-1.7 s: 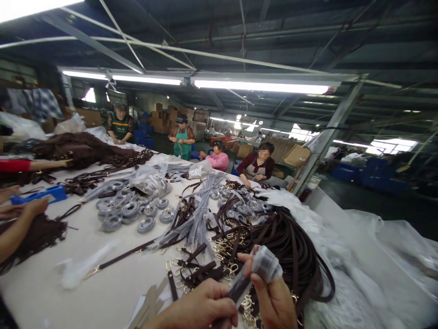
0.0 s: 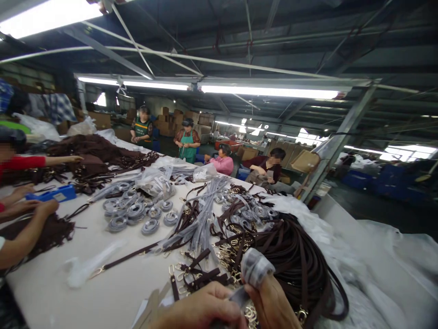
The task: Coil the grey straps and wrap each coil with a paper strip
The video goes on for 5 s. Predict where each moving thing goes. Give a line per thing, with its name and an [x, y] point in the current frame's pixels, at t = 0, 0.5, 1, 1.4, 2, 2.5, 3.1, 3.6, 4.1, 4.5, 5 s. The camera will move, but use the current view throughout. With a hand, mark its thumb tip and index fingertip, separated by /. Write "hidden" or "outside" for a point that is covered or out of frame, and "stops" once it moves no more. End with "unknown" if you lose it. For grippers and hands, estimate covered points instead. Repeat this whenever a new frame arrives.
grey plastic-sleeved strap: [255, 270] [204, 308] [244, 316] [248, 281] [229, 318] [220, 317] [213, 315] [212, 320] [216, 320] outside outside
left hand: [232, 324]/outside [204, 277]/[223, 300] [228, 311]/[240, 298] [241, 326]/outside outside outside [205, 323]/[213, 315] unknown

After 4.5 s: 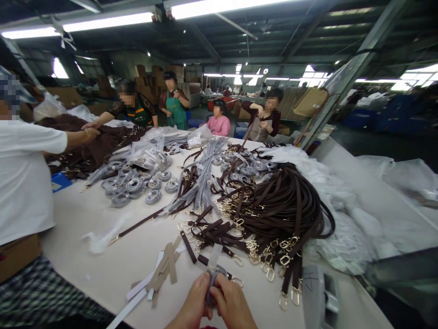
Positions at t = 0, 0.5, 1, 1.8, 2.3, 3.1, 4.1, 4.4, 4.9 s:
grey plastic-sleeved strap: [216, 281] [207, 285] [188, 277] [165, 277] [146, 286] [131, 293] [167, 259] [176, 257] [161, 267]
tan and white paper strip: hidden hidden hidden hidden hidden hidden [193, 258] [200, 260] [185, 262]
left hand: [211, 270]/[217, 282] [208, 277]/[213, 287] [183, 268]/[189, 280] [161, 267]/[164, 276] [141, 280]/[146, 281] [122, 287]/[132, 295] [159, 251]/[167, 262] [170, 247]/[176, 258] [152, 259]/[161, 262]
right hand: [215, 287]/[212, 294] [212, 291]/[211, 297] [218, 275]/[219, 288] [236, 304]/[239, 312] [241, 312]/[231, 301] [184, 268]/[182, 273] [197, 261]/[201, 268] [205, 260]/[208, 266] [184, 265]/[187, 267]

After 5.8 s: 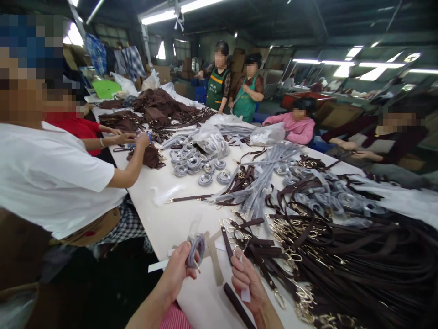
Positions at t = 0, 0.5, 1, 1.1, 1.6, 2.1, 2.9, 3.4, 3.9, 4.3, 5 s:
grey plastic-sleeved strap: [196, 250] [234, 258] [259, 281] [259, 282] [257, 283] [252, 278] [255, 304] outside outside outside outside
tan and white paper strip: [242, 278] [261, 291] [264, 316] [262, 316] [262, 322] [254, 307] [258, 316] outside outside outside outside
left hand: [193, 241]/[196, 254] [235, 250]/[234, 259] [264, 291]/[261, 298] [264, 294]/[262, 299] [259, 299]/[258, 292] [261, 289]/[253, 279] [253, 304]/[254, 303] outside outside outside outside
right hand: [241, 260]/[239, 261] [258, 283]/[252, 283] [259, 289]/[247, 288] [256, 289]/[246, 290] [255, 292]/[251, 310] [254, 284]/[245, 291] outside/[247, 322] outside/[249, 327] [261, 328]/outside outside outside

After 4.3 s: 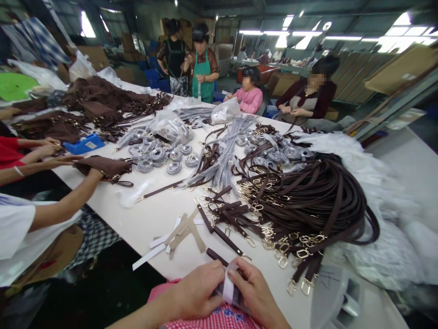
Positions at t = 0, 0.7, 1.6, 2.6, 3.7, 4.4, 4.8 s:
grey plastic-sleeved strap: [228, 288] [228, 293] [225, 285] [219, 270] [222, 271] [219, 275] [222, 283]
tan and white paper strip: [229, 285] [228, 289] [226, 286] [217, 254] [220, 268] [219, 268] [223, 271]
left hand: [223, 302]/[228, 292] [224, 307]/[224, 295] [230, 294]/[226, 289] [219, 256]/[216, 255] [221, 282]/[230, 277] [223, 280]/[232, 272] [223, 285]/[237, 283]
right hand: [227, 271]/[231, 281] [227, 273]/[233, 278] [226, 269]/[224, 264] [226, 261]/[220, 262] [231, 293]/[222, 291] [230, 290]/[223, 289] [235, 277]/[226, 279]

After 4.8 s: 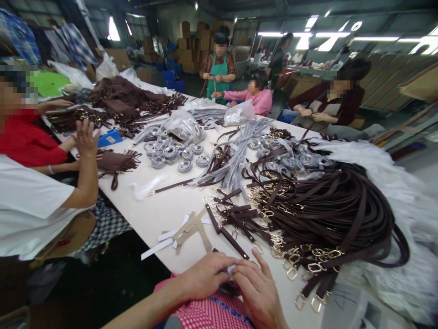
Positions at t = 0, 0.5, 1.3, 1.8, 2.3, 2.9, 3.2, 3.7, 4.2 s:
grey plastic-sleeved strap: [230, 281] [227, 255] [242, 278] [238, 278] [235, 276] [237, 283] [237, 286] [239, 287] [236, 269]
tan and white paper strip: [231, 271] [220, 244] [236, 250] [231, 255] [236, 260] hidden hidden hidden [232, 258]
left hand: [230, 284]/[245, 285] [220, 257]/[229, 242] [241, 271]/[245, 260] [235, 279]/[242, 262] [235, 281]/[246, 276] [241, 285]/[254, 284] [239, 286]/[247, 287] [239, 286]/[247, 286] [236, 263]/[239, 258]
right hand: [245, 277]/[235, 278] [280, 287]/[273, 283] [250, 268]/[240, 258] [241, 277]/[235, 272] [244, 281]/[235, 280] [245, 274]/[239, 279] [242, 272]/[237, 274] [244, 268]/[245, 278] [286, 286]/[286, 287]

